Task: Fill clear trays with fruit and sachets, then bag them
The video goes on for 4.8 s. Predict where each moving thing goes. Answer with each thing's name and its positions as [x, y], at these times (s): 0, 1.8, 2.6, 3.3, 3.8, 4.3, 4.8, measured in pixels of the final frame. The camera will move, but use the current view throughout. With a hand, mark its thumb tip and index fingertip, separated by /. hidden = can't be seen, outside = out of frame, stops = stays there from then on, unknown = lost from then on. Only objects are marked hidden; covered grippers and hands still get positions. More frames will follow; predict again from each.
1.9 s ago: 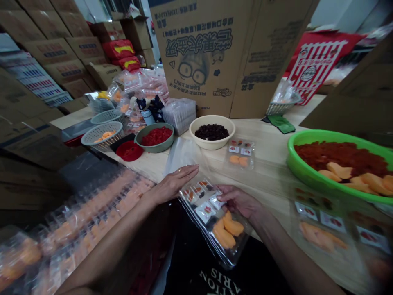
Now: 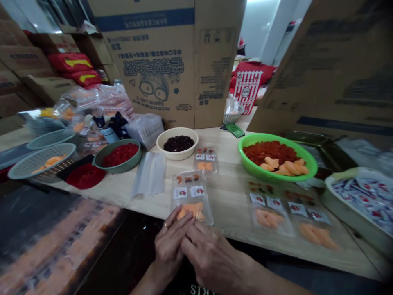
clear tray of fruit and sachets: [191, 198] [207, 157] stops
clear tray of fruit and sachets: [268, 208] hidden [246, 205] [241, 204] [235, 224] [201, 260] [207, 236]
clear plastic bag: [191, 195] [207, 157] stops
clear plastic bag: hidden [155, 165] [178, 176] [201, 185] [180, 179] [183, 193] [183, 189]
left hand: [191, 234]/[196, 221] [155, 178]/[152, 178] [169, 198]/[175, 198] [215, 211]/[227, 201] [176, 198]/[183, 194] [169, 197]/[179, 187] [170, 206]/[184, 193]

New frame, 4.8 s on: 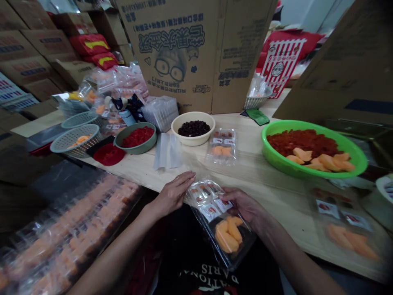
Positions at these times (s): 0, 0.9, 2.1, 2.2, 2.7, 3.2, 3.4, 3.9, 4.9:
clear tray of fruit and sachets: [219, 221] [205, 201] [193, 174] [193, 179] [220, 167] [224, 142] stops
clear tray of fruit and sachets: [344, 225] [344, 225] [344, 225] [344, 225] [344, 225] [336, 212] [313, 207] [255, 191] [259, 194]
clear plastic bag: [196, 174] [200, 166] [191, 163] [194, 176] [219, 167] [224, 142] stops
clear plastic bag: hidden hidden hidden hidden hidden hidden hidden [169, 148] [190, 164]
left hand: [183, 189]/[198, 177] [207, 233]/[203, 189] [197, 203]/[190, 183] [191, 202]/[194, 188] [216, 191]/[225, 187] [218, 152]/[223, 150] [192, 157]/[196, 153] [175, 159]/[174, 164] [176, 186]/[183, 190]
right hand: [219, 198]/[212, 193] [218, 190]/[216, 184] [194, 195]/[190, 191] [200, 209]/[190, 205] [224, 209]/[214, 212] [336, 217]/[335, 206] [310, 214]/[309, 204] [246, 189]/[242, 177] [204, 186]/[201, 182]

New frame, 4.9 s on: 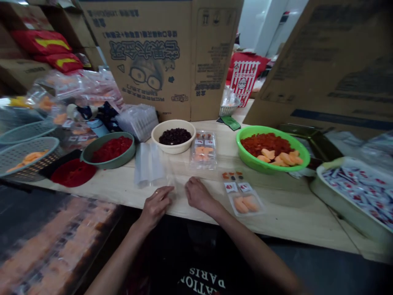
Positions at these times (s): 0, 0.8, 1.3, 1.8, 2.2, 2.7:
clear tray of fruit and sachets: [241, 194] [231, 197] [211, 234] [207, 210] [200, 213] [180, 195]
clear plastic bag: [175, 174] [196, 174] [184, 183] [178, 172] [181, 172] [176, 178]
left hand: [163, 199]/[170, 202] [187, 197]/[198, 188] [178, 198]/[188, 183] [187, 211]/[197, 194] [206, 207]/[200, 188] [191, 220]/[184, 192]
right hand: [191, 194]/[187, 190] [238, 187]/[239, 185] [209, 211]/[200, 206] [207, 194]/[205, 179] [202, 192]/[204, 180] [185, 195]/[183, 194]

